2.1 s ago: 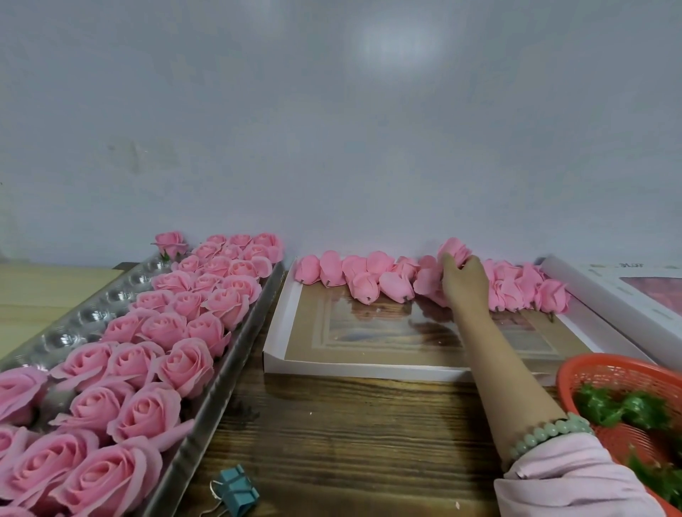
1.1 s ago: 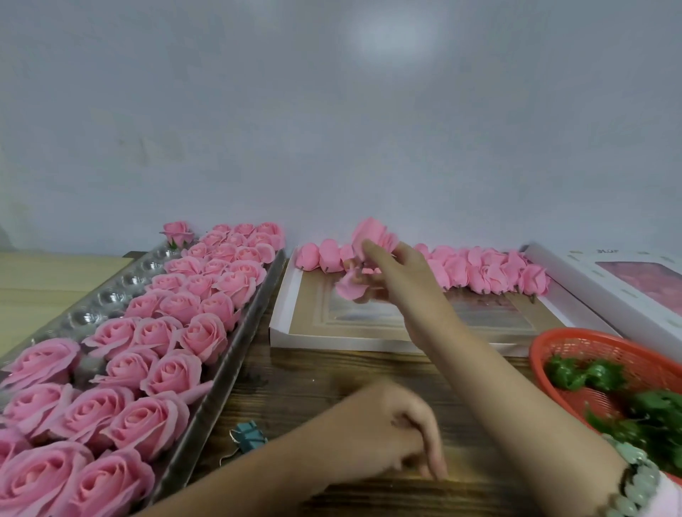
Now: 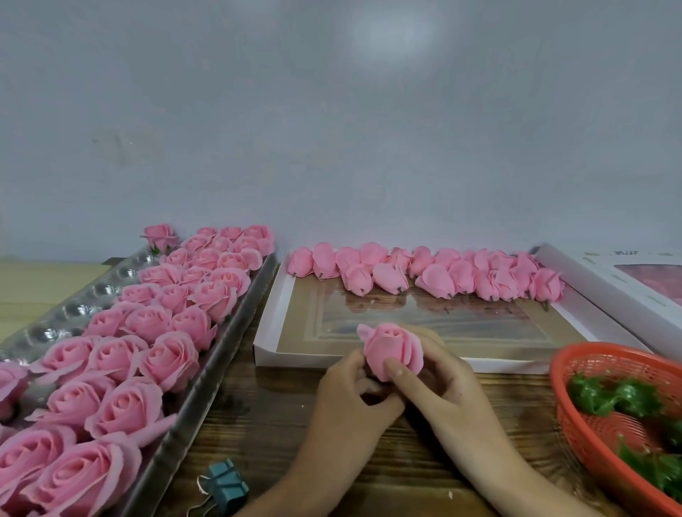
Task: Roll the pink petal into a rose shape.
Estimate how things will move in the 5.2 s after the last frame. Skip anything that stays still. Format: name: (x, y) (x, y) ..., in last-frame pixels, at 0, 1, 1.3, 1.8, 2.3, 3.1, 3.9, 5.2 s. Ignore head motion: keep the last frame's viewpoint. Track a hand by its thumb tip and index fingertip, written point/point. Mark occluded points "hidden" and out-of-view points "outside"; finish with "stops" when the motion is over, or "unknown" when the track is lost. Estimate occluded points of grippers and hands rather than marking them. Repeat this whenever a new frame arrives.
pink rose bud with loose petal: (392, 351) (382, 350) (387, 356) (385, 360) (395, 343) (403, 350) (407, 353) (409, 369)
left hand: (407, 392)/(404, 356) (396, 377)/(397, 343) (406, 381)/(400, 345) (412, 384)/(397, 357) (391, 355)/(412, 339) (388, 355)/(406, 332) (393, 356)/(407, 342) (400, 381)/(396, 352)
right hand: (387, 366)/(371, 337) (383, 380)/(386, 336) (386, 380)/(395, 318) (377, 375)/(375, 357) (399, 361)/(391, 335) (399, 361)/(391, 341) (396, 365)/(394, 344) (397, 348)/(406, 363)

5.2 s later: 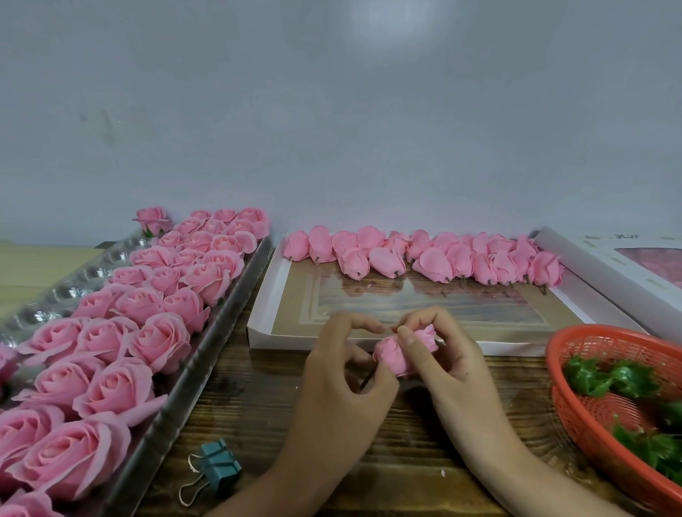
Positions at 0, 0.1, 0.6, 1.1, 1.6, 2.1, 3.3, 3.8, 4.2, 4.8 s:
pink rose bud with loose petal: (404, 350) (399, 353) (399, 352) (389, 370) (314, 329) (344, 335) (311, 343) (331, 347) (338, 346) (327, 345)
left hand: (395, 362)/(391, 333) (402, 375)/(398, 335) (412, 381)/(402, 352) (418, 385)/(411, 354) (357, 317)/(352, 352) (391, 327)/(382, 359) (328, 316)/(365, 337) (341, 319)/(379, 342) (353, 321)/(384, 346) (332, 315)/(379, 337)
right hand: (392, 329)/(401, 344) (383, 337)/(394, 345) (389, 337)/(393, 343) (364, 370)/(370, 363) (348, 397)/(342, 397) (345, 400)/(348, 402) (350, 384)/(341, 383) (352, 381)/(349, 387) (362, 382)/(352, 385) (362, 381)/(360, 369)

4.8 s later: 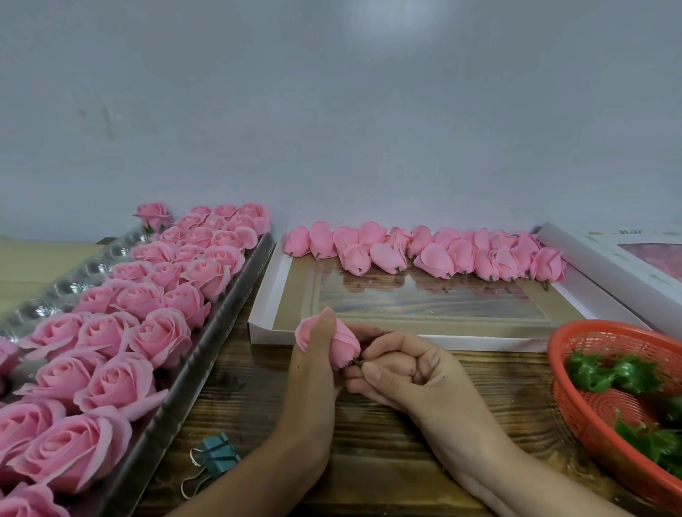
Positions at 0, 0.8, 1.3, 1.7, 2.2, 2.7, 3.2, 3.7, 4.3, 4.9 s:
pink rose bud with loose petal: (328, 340) (329, 340) (331, 340) (332, 340) (358, 340) (377, 353) (381, 349) (382, 346) (390, 342) (379, 359)
left hand: (333, 311)/(380, 332) (334, 309)/(381, 333) (333, 310)/(387, 341) (342, 311)/(386, 343) (408, 342)/(388, 361) (416, 376)/(410, 354) (413, 376)/(390, 335) (419, 375)/(406, 329) (410, 375)/(398, 327) (412, 381)/(407, 344)
right hand: (362, 376)/(361, 364) (359, 368)/(355, 374) (357, 365)/(352, 392) (355, 366)/(347, 394) (406, 329)/(397, 345) (368, 366)/(366, 328) (385, 345)/(388, 335) (386, 333)/(385, 336) (401, 330)/(394, 332) (378, 351)/(376, 346)

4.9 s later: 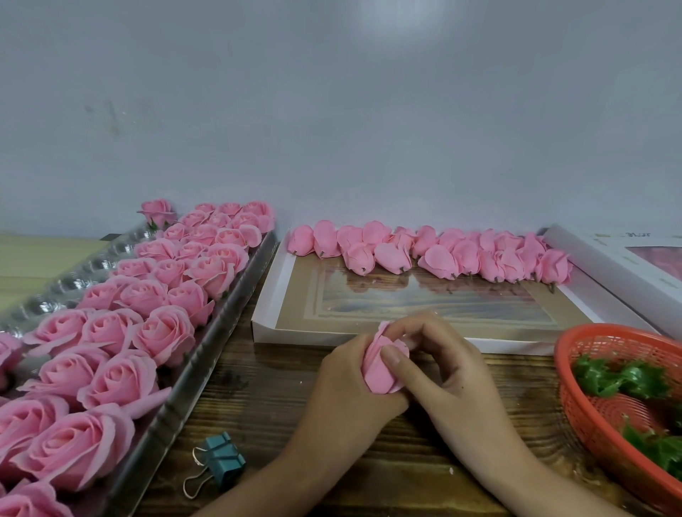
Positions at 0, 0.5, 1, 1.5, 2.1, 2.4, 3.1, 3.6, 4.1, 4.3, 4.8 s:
pink rose bud with loose petal: (384, 360) (369, 344) (367, 347) (383, 347) (389, 342) (384, 337) (397, 327) (383, 327) (387, 327) stops
left hand: (417, 383)/(411, 345) (415, 357)/(410, 339) (410, 352)/(409, 340) (414, 368)/(410, 342) (412, 356)/(416, 317) (393, 355)/(380, 295) (406, 378)/(386, 283) (389, 341)/(393, 303) (399, 341)/(394, 293) (396, 343)/(385, 316) (393, 334)/(394, 325)
right hand: (383, 352)/(381, 347) (398, 344)/(393, 329) (385, 358)/(388, 335) (377, 364)/(391, 325) (379, 348)/(408, 332) (379, 346)/(396, 348) (379, 344)/(396, 348) (394, 341)/(395, 338) (401, 337)/(415, 340) (395, 344)/(397, 331) (401, 340)/(404, 317)

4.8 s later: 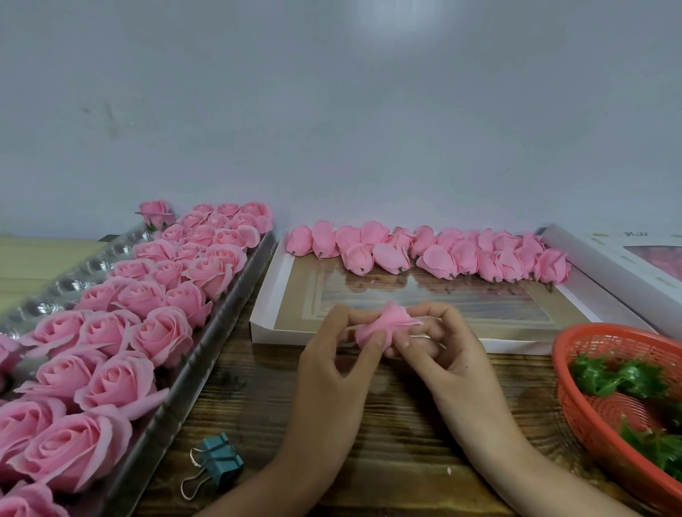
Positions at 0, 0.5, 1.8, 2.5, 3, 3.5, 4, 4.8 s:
pink rose bud with loose petal: (387, 325) (386, 330) (368, 348) (361, 348) (359, 350) (380, 357) stops
left hand: (391, 334)/(391, 325) (396, 349)/(390, 317) (413, 359)/(395, 342) (402, 356)/(382, 358) (404, 361)/(390, 361) (415, 376)/(387, 361) (408, 365)/(392, 360) (413, 364)/(392, 349)
right hand: (399, 340)/(402, 317) (397, 335)/(388, 323) (386, 347)/(386, 358) (372, 361)/(380, 368) (369, 361)/(376, 369) (364, 373)/(373, 344) (363, 370)/(367, 342) (376, 361)/(378, 335)

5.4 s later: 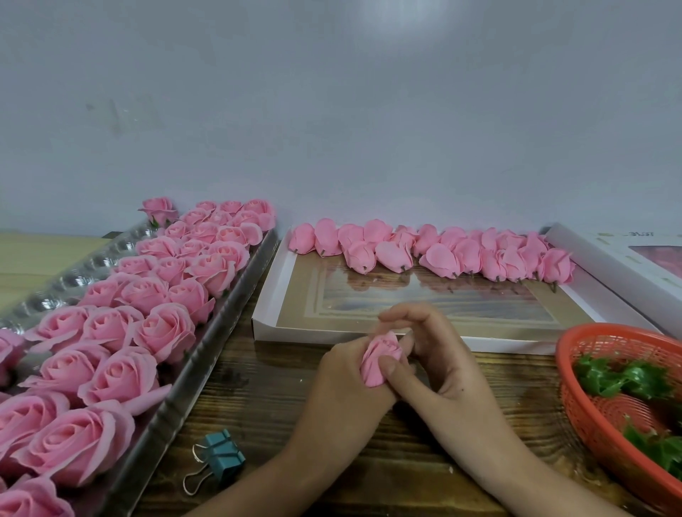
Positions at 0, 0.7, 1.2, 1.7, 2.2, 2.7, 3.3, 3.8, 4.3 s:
pink rose bud with loose petal: (380, 358) (376, 363) (381, 355) (385, 349) (386, 354) (392, 367) (400, 371) (395, 360) (394, 359)
left hand: (413, 359)/(417, 376) (423, 375)/(416, 369) (415, 367)/(409, 338) (420, 354)/(413, 339) (421, 349)/(417, 350) (420, 370)/(426, 363) (425, 376)/(433, 347) (412, 372)/(410, 323) (405, 374)/(399, 309)
right hand: (378, 361)/(379, 323) (369, 371)/(372, 357) (381, 355)/(378, 342) (381, 350)/(391, 331) (376, 350)/(384, 346) (386, 345)/(394, 348) (399, 354)/(403, 336) (388, 342)/(399, 326) (386, 346)/(386, 343)

